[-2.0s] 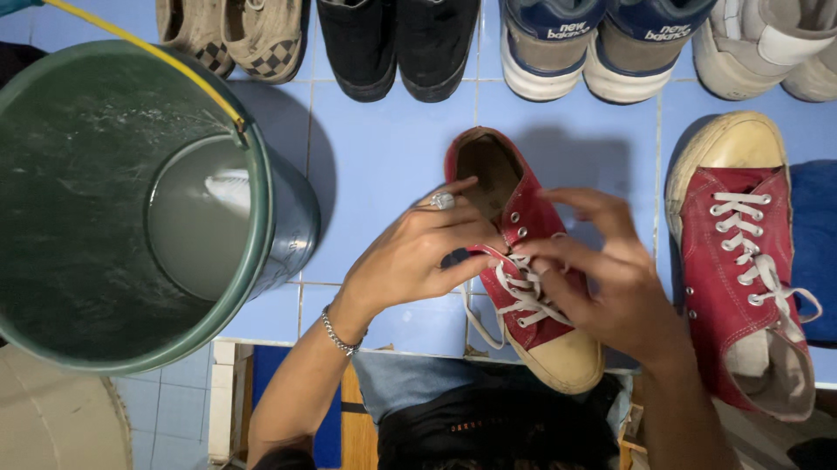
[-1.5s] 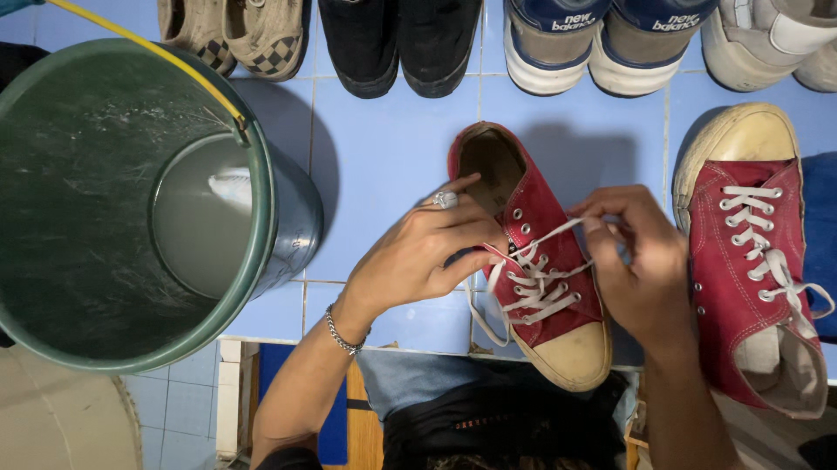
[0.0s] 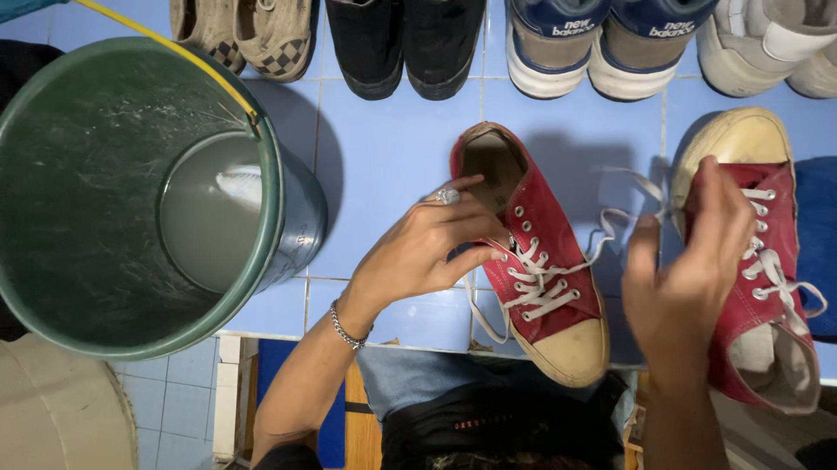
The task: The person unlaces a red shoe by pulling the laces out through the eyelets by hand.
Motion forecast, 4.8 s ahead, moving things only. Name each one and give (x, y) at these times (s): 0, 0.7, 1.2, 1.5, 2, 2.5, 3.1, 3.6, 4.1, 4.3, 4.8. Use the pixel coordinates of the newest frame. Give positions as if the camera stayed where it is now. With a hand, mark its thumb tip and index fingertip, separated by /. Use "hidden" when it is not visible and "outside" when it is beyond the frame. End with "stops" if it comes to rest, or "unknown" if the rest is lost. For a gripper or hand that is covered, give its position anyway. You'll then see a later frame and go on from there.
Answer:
red canvas sneaker: (531, 253) (543, 242) (547, 240) (544, 241) (540, 243) (535, 252) (531, 245) (530, 252) stops
white shoelace: (541, 279) (557, 283) (549, 279) (553, 279) (552, 279) (542, 279) (531, 278) (520, 282) (520, 277) (519, 274) (525, 281)
left hand: (502, 253)/(506, 241) (516, 262)/(513, 250) (520, 263)/(519, 258) (512, 266)/(526, 240) (517, 267)/(515, 226) (502, 250)/(486, 256) (507, 217)/(498, 170) (485, 222)/(515, 181) (487, 221)/(508, 182) (492, 220)/(504, 184) (519, 209)/(515, 195)
right hand: (656, 221)/(712, 161) (522, 268)/(526, 253) (528, 256)/(535, 254) (527, 270)/(534, 252) (520, 262)/(524, 258) (566, 274)/(557, 248) (545, 245)/(523, 225) (536, 255)/(532, 245) (537, 258)/(533, 247) (536, 272)/(544, 259) (535, 253)/(556, 257)

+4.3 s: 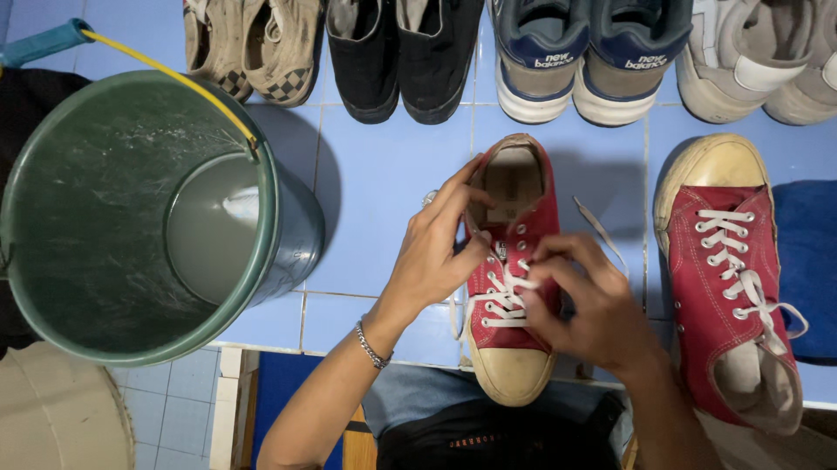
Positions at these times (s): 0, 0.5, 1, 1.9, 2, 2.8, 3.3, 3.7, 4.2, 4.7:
white shoelace: (507, 294) (513, 300) (524, 296) (530, 304) (533, 305) (526, 303) (504, 302) (513, 302) stops
left hand: (481, 241)/(492, 207) (506, 231)/(502, 218) (517, 226)/(504, 226) (506, 213)/(500, 227) (499, 216)/(505, 228) (518, 224)/(504, 221) (496, 229)/(499, 190) (490, 303)/(497, 298) (489, 287)/(495, 284) (491, 311)/(496, 249)
right hand: (523, 292)/(531, 280) (522, 274)/(542, 278) (568, 264)/(603, 280) (585, 361)/(602, 328) (584, 348)/(621, 369) (688, 279)/(712, 217) (517, 295)/(521, 295) (547, 275)/(547, 275) (534, 294)/(528, 283) (526, 293)/(524, 289)

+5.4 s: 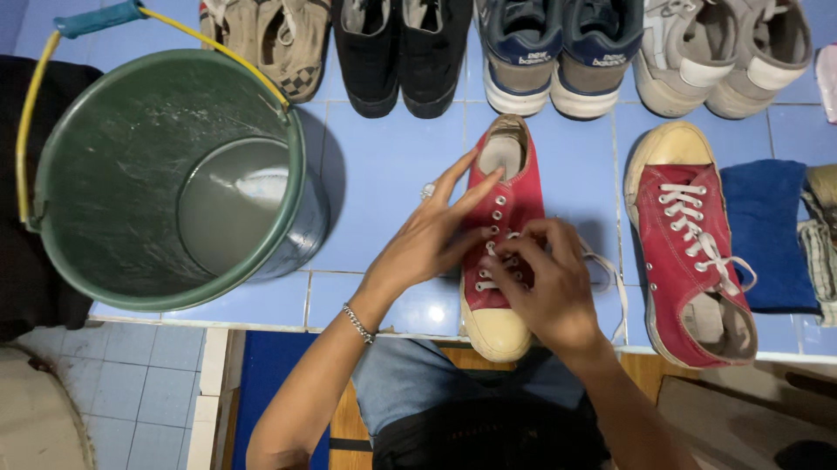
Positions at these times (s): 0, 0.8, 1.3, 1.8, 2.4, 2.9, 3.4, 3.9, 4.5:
white shoelace: (496, 266) (492, 267) (504, 266) (505, 267) (494, 271) (512, 266) (492, 263) (517, 262) (497, 271)
right hand: (490, 258)/(500, 251) (489, 266)/(500, 255) (522, 267)/(533, 240) (532, 282)/(530, 276) (492, 256)/(497, 247) (560, 247)/(578, 219) (495, 249)/(494, 252) (641, 236)/(652, 236) (501, 251)/(506, 237)

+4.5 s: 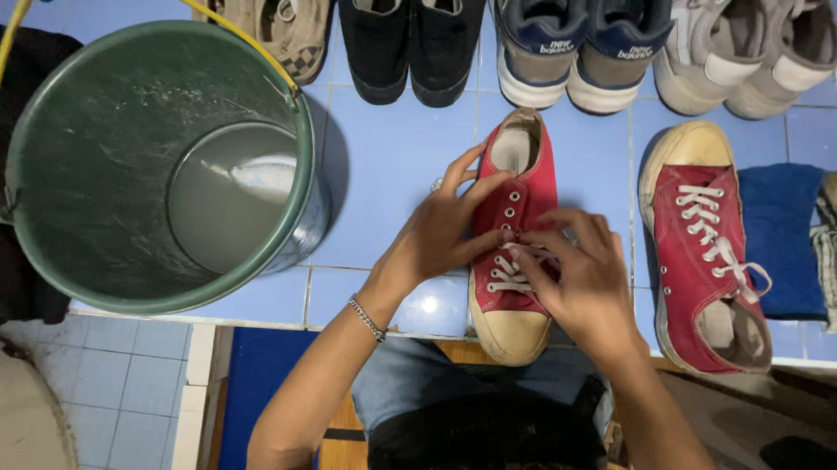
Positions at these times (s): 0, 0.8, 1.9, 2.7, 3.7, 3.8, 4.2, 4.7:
white shoelace: (511, 272) (526, 272) (518, 277) (527, 275) (548, 271) (550, 271) (552, 273) (536, 275)
left hand: (508, 234)/(509, 176) (524, 252)/(512, 174) (516, 238)/(497, 177) (519, 231)/(490, 179) (516, 225)/(489, 181) (516, 225)/(490, 180) (514, 227)/(489, 180) (512, 227)/(488, 171)
right hand: (517, 251)/(522, 237) (585, 244)/(584, 220) (525, 256)/(522, 253) (532, 247)/(544, 243) (602, 246)/(639, 252) (662, 243)/(667, 252) (672, 242)/(718, 277) (567, 273)/(564, 261)

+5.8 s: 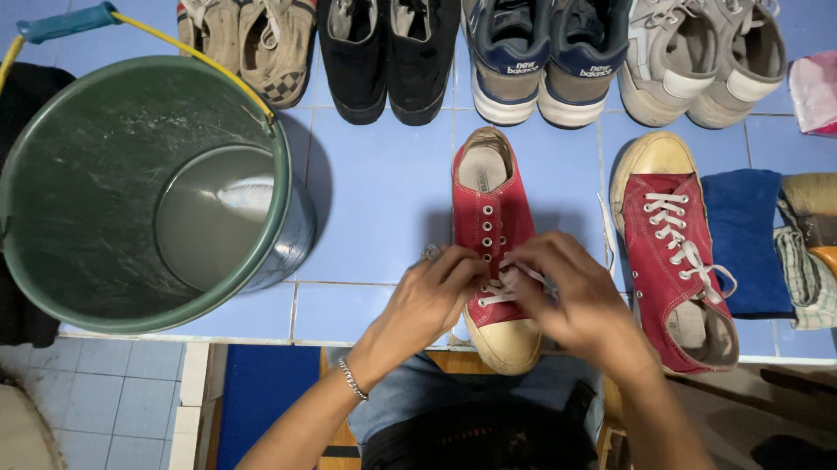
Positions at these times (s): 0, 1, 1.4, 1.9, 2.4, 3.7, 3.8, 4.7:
left hand: (484, 277)/(494, 274) (489, 306)/(490, 259) (487, 307)/(486, 260) (489, 309)/(488, 260) (487, 309)/(483, 257) (488, 308)/(484, 259) (488, 307)/(486, 255) (488, 254)/(504, 237)
right hand: (510, 275)/(507, 261) (502, 289)/(517, 304) (485, 278)/(500, 278) (512, 267)/(523, 248) (580, 287)/(568, 292) (580, 243)/(580, 210) (505, 289)/(498, 258) (520, 284)/(517, 283)

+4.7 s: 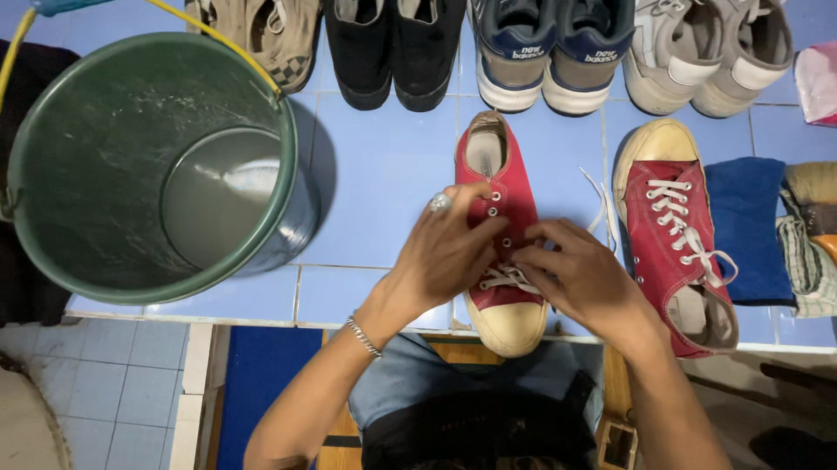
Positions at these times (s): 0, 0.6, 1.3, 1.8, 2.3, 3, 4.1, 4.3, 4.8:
white shoelace: (507, 278) (512, 277) (508, 271) (527, 270) (529, 270) (524, 276) (522, 267) (526, 267) (506, 274)
left hand: (491, 238)/(507, 221) (514, 227)/(489, 222) (516, 208)/(526, 162) (510, 211)/(527, 169) (505, 213)/(528, 169) (509, 212)/(525, 167) (501, 223)/(509, 183) (494, 225)/(503, 196) (487, 274)/(497, 269)
right hand: (522, 268)/(519, 266) (531, 267)/(529, 258) (531, 274)/(519, 277) (567, 250)/(575, 260) (584, 256)/(607, 264) (549, 264)/(555, 258) (566, 256)/(556, 253) (594, 241)/(574, 253) (525, 261)/(514, 250)

